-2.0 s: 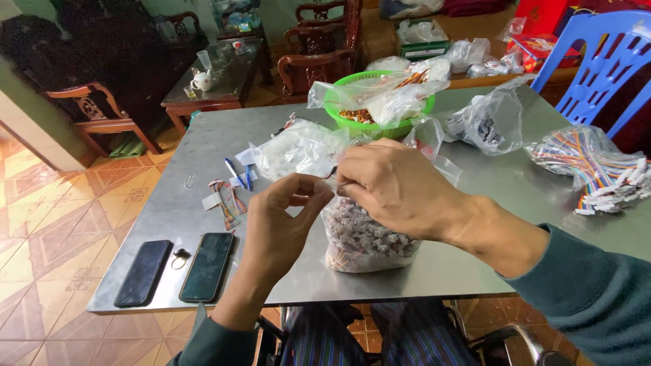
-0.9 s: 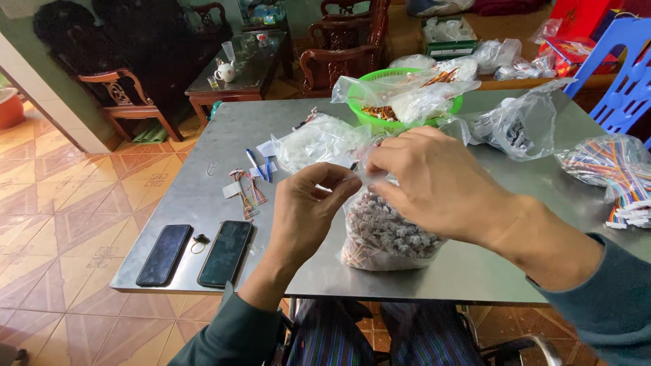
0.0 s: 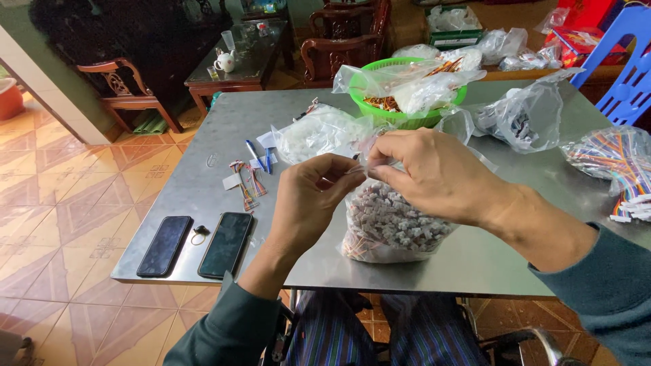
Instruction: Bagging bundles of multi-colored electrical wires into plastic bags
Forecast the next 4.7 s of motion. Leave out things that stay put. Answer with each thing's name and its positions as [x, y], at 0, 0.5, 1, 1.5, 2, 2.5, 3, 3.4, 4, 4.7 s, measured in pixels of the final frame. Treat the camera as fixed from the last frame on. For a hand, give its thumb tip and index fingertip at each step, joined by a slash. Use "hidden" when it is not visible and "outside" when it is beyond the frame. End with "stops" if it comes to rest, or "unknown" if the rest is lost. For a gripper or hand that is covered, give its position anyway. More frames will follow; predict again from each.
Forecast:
left hand: [364, 176]/[361, 176] [358, 175]/[354, 169] [357, 175]/[354, 175] [358, 176]/[356, 177] [359, 175]/[357, 178] [368, 176]/[363, 179] [375, 175]/[369, 179] [380, 180]/[372, 179] [390, 181]/[382, 176] [403, 184]/[397, 175]
right hand: [372, 170]/[380, 176] [375, 193]/[403, 164] [385, 184]/[398, 178] [376, 176]/[373, 162] [383, 164]/[381, 172] [382, 171]/[392, 175] [401, 162]/[395, 168] [400, 169]/[403, 178] [406, 175]/[412, 179] [415, 175]/[423, 176]

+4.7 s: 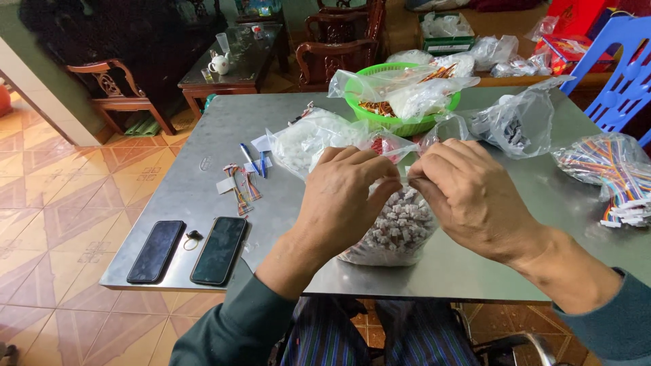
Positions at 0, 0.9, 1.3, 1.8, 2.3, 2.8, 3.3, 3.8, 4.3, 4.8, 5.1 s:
clear zip bag of wires with white connectors: [394, 224] [399, 224] [396, 222] [386, 220] [377, 220] [378, 221] [381, 222] [384, 224] [383, 224] [387, 224] [389, 225]
left hand: [397, 187]/[391, 179] [413, 182]/[403, 182] [409, 179]/[400, 181] [393, 186]/[384, 186] [323, 184]/[312, 187] [332, 183]/[309, 188] [368, 190]/[364, 176] [375, 184]/[368, 189] [370, 185]/[366, 184] [371, 192]/[376, 192] [371, 194]/[375, 196]
right hand: [409, 178]/[417, 179] [429, 175]/[437, 179] [440, 175]/[440, 175] [431, 185]/[430, 185] [447, 184]/[450, 187] [423, 182]/[428, 185] [418, 190]/[420, 175] [403, 194]/[397, 163] [401, 188]/[408, 197] [397, 191]/[411, 192] [389, 187]/[404, 193]

